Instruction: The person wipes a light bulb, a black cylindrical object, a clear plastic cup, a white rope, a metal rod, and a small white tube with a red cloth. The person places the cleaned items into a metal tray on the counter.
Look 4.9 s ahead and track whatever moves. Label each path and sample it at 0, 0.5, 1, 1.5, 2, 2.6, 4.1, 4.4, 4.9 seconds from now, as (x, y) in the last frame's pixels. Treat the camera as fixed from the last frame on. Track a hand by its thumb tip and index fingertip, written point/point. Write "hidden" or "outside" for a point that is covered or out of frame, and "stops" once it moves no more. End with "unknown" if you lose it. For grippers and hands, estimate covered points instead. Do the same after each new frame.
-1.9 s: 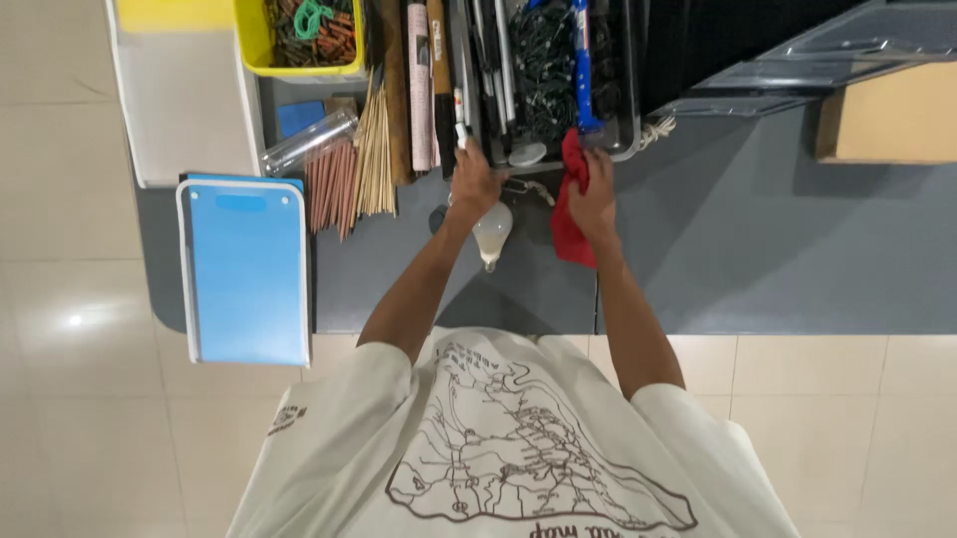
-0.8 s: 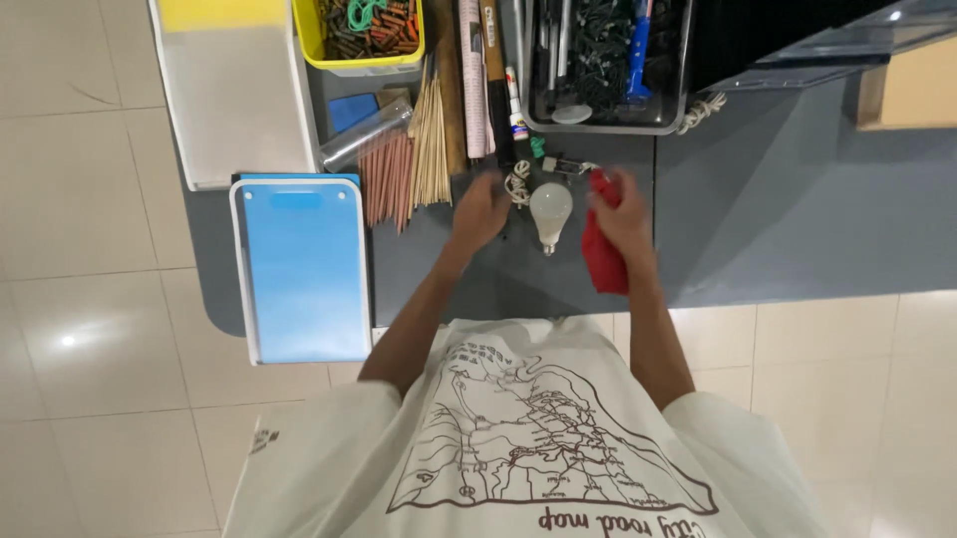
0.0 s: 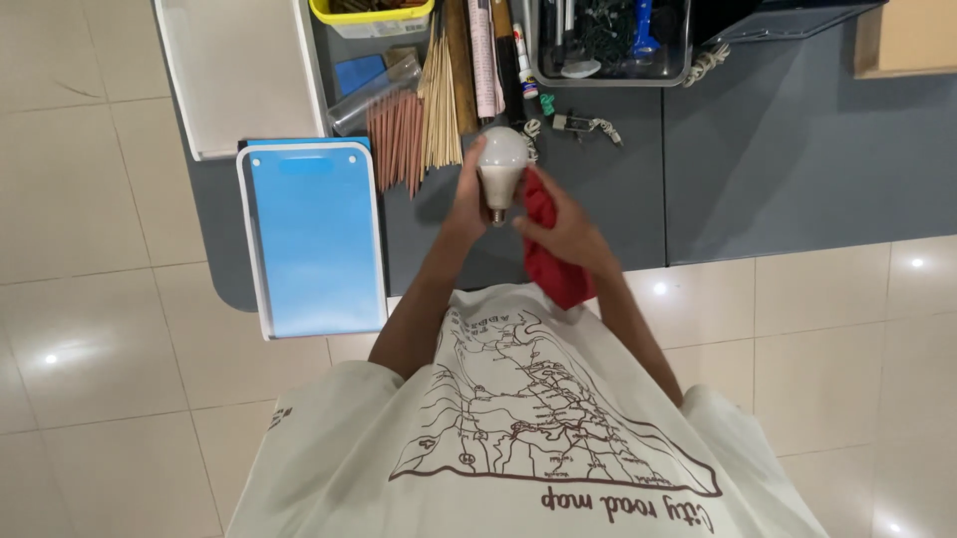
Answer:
red cloth: (550, 251) (512, 176) (549, 154) (570, 171) (549, 136) (512, 208) (584, 193) (604, 183) (649, 132)
white light bulb: (501, 169) (512, 162) (526, 153) (544, 154) (524, 152) (503, 149) (547, 148) (563, 138) (555, 74)
left hand: (478, 139)/(511, 143) (497, 153)/(522, 143) (542, 175)/(529, 118) (542, 170)/(531, 128) (522, 144)/(519, 103) (476, 138)/(508, 142) (525, 120)/(533, 114) (581, 123)/(558, 112) (556, 13)/(572, 34)
right hand: (521, 218)/(547, 156) (493, 140)/(509, 103) (548, 98)/(543, 84) (588, 87)/(555, 118) (507, 147)/(500, 102) (539, 147)/(536, 108) (608, 117)/(583, 120) (645, 113)/(623, 115) (674, 80)/(651, 83)

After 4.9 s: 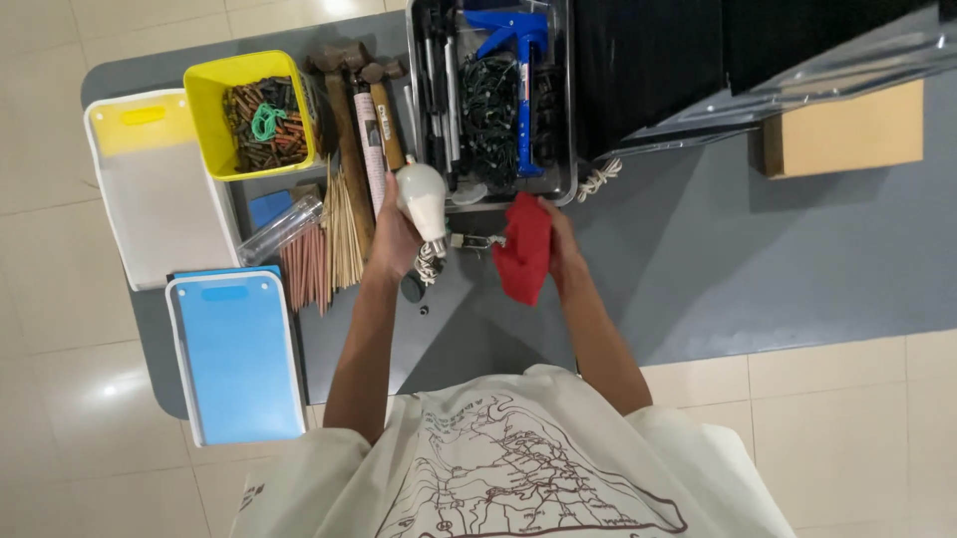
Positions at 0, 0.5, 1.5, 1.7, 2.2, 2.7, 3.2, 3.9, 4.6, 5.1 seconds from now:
red cloth: (523, 248) (534, 261) (538, 275) (538, 277) (538, 279) (533, 292) (673, 209) (624, 167) (479, 298) (466, 304)
white light bulb: (423, 203) (431, 50) (457, 22) (461, 23) (455, 24) (437, 29) (437, 29) (437, 29) hidden hidden
left hand: (386, 175)/(425, 174) (455, 44)/(411, 28) (458, 43)/outside (456, 46)/outside (459, 48)/outside (470, 258)/(471, 249) (435, 292)/(434, 279) (387, 316)/(384, 302) (372, 329)/(369, 315) (375, 331)/(372, 318)
right hand: (540, 201)/(522, 201) (550, 206)/(548, 201) (547, 230)/(553, 222) (549, 232)/(555, 224) (547, 235)/(555, 225) (542, 239)/(552, 231) (767, 183)/(887, 136) (705, 126)/(788, 81) (454, 309)/(479, 266) (443, 318)/(463, 273)

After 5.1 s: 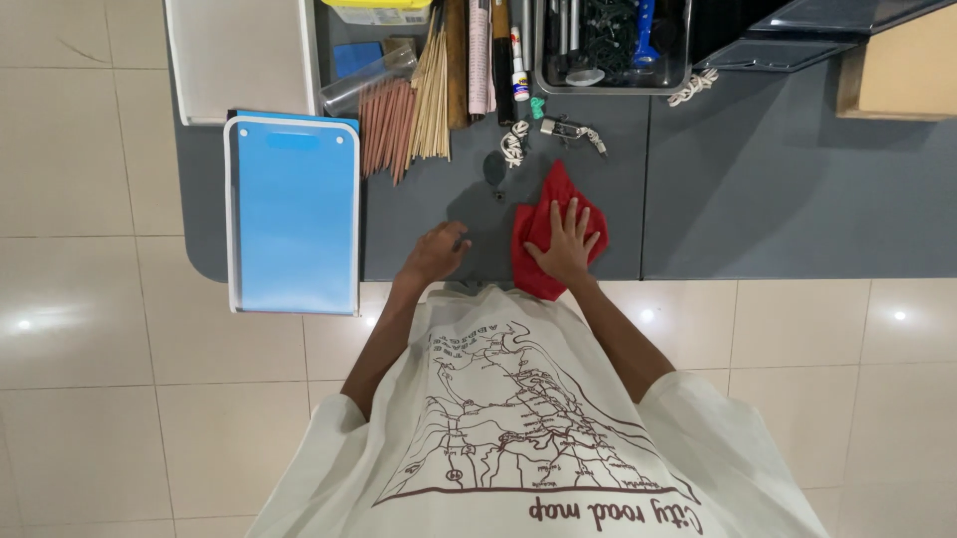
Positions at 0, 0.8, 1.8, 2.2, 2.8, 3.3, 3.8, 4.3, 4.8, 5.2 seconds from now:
red cloth: (553, 233) (614, 231) (575, 193) (573, 209) (482, 211) (456, 135) (541, 177) (542, 201) (442, 155) (447, 169)
black round cap: (495, 167) (488, 172) (474, 173) (447, 137) (432, 161) (417, 143) (397, 121) (401, 125) (425, 124) (445, 122)
left hand: (467, 243)/(463, 230) (496, 186)/(485, 159) (470, 165)/(463, 164) (438, 127)/(446, 124) (424, 138)/(441, 142) (451, 121)/(475, 109) (382, 94)/(387, 98) (377, 99)/(406, 99) (431, 96)/(472, 101) (438, 93)/(481, 86)
right hand: (525, 246)/(555, 200) (586, 238)/(611, 204) (574, 175)/(578, 126) (589, 187)/(610, 152) (494, 195)/(478, 153) (458, 147)/(463, 104) (562, 149)/(563, 142) (553, 164)/(560, 154) (428, 148)/(430, 111) (436, 153)/(439, 111)

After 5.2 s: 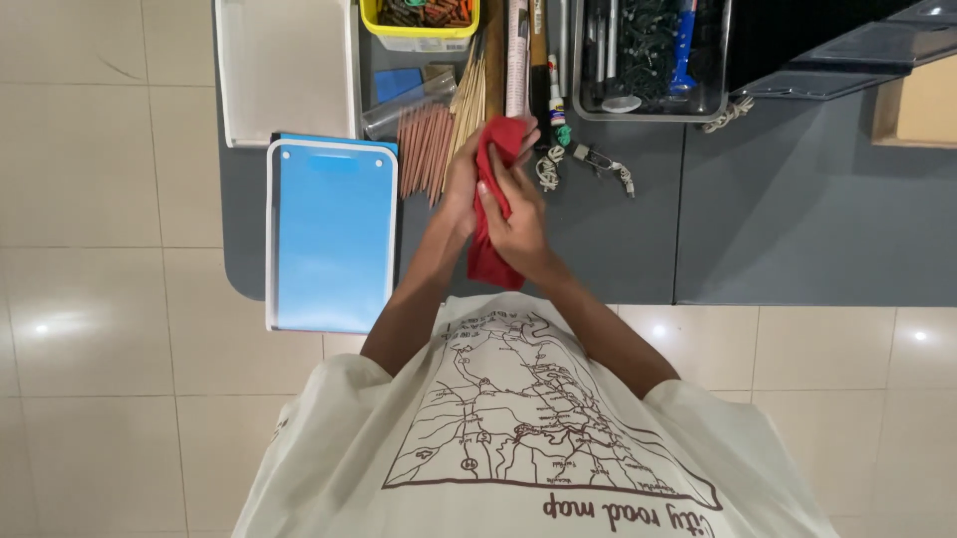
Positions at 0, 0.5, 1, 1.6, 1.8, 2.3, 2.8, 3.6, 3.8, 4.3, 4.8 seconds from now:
red cloth: (495, 202) (518, 224) (528, 232) (608, 193) (643, 205) (694, 271) (699, 262) (661, 245) (660, 246) (649, 239) (633, 227)
black round cap: (490, 154) (516, 153) (492, 190) (542, 161) (590, 175) (632, 163) (686, 212) (721, 120) (721, 119) hidden hidden
left hand: (482, 124)/(523, 118) (495, 148)/(513, 128) (476, 147)/(517, 141) (533, 122)/(571, 116) (598, 126)/(643, 121) (623, 134)/(638, 144) (688, 223)/(668, 192) (607, 242)/(593, 234) (611, 241)/(599, 236) (603, 253)/(587, 240) (487, 216)/(482, 206)
right hand: (483, 185)/(489, 146) (513, 176)/(519, 146) (510, 190)/(508, 167) (620, 157)/(633, 133) (631, 186)/(638, 154) (675, 243)/(667, 221) (698, 248)/(706, 191) (710, 134)/(739, 95) (708, 138)/(742, 96) (614, 306)/(615, 257) (627, 242)/(622, 230)

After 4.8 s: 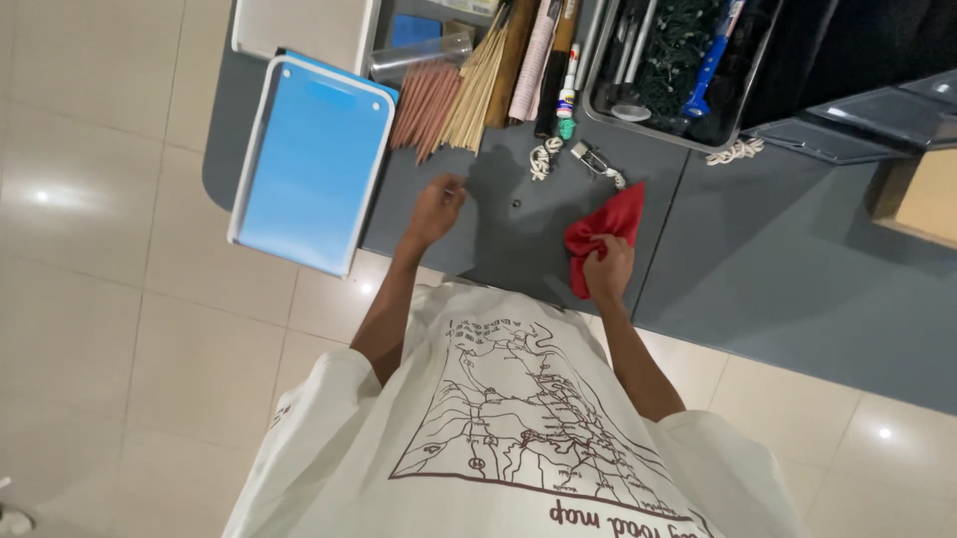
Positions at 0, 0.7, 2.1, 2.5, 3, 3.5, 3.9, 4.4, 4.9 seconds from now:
red cloth: (603, 236) (569, 247) (492, 147) (521, 121) (638, 112) (493, 141) (458, 146) (471, 141) (508, 194)
clear plastic cylindrical cup: (422, 57) (433, 59) (494, 130) (507, 200) (501, 159) (506, 128) (506, 128) (497, 125) (481, 157)
left hand: (462, 191)/(460, 181) (452, 80)/(441, 35) (479, 112)/(508, 112) (519, 149)/(527, 136) (488, 100)/(538, 128) (478, 101)/(517, 94) (479, 119)/(508, 107) (471, 104)/(498, 85) (474, 96)/(494, 62)
right hand: (596, 251)/(594, 238) (567, 256)/(568, 244) (453, 189)/(441, 150) (541, 91)/(544, 93) (721, 110)/(725, 79) (512, 130)/(554, 62) (466, 159)/(504, 94) (475, 136)/(539, 77) (529, 160)/(527, 156)

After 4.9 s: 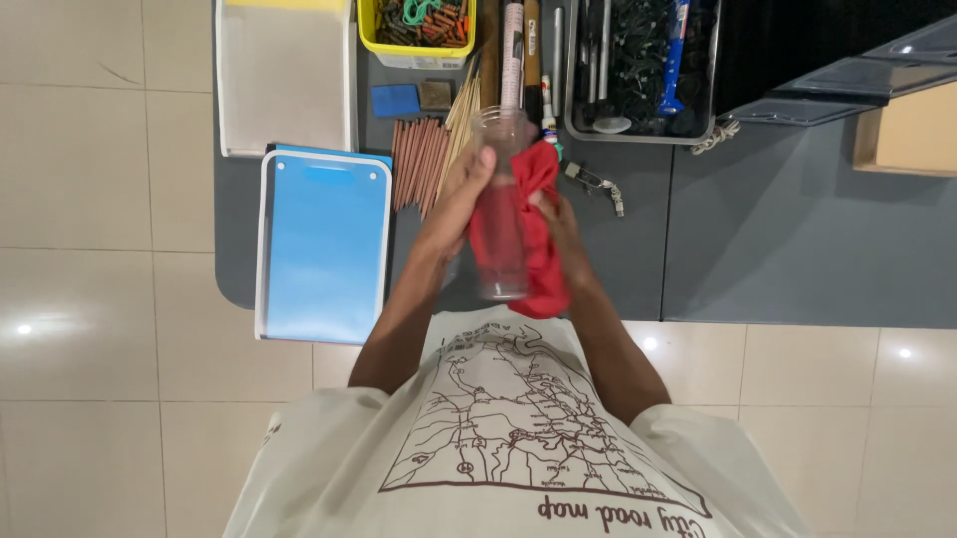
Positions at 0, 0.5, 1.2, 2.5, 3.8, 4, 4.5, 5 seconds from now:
red cloth: (531, 232) (502, 219) (552, 188) (567, 210) (536, 172) (490, 194) (488, 195) (463, 164)
clear plastic cylindrical cup: (502, 205) (498, 185) (526, 208) (492, 202) (503, 157) (457, 171) (446, 165) (476, 177)
left hand: (492, 155)/(498, 118) (475, 137)/(501, 123) (546, 242)/(541, 170) (524, 228)/(538, 171) (428, 151)/(353, 111) (412, 118)/(415, 114) (395, 103)/(379, 83) (457, 133)/(410, 85)
right hand: (538, 194)/(533, 190) (487, 229)/(514, 163) (549, 163)/(575, 163) (563, 216)/(581, 201) (546, 220)/(548, 195) (508, 249)/(511, 213) (527, 252)/(546, 239) (494, 277)/(509, 206)

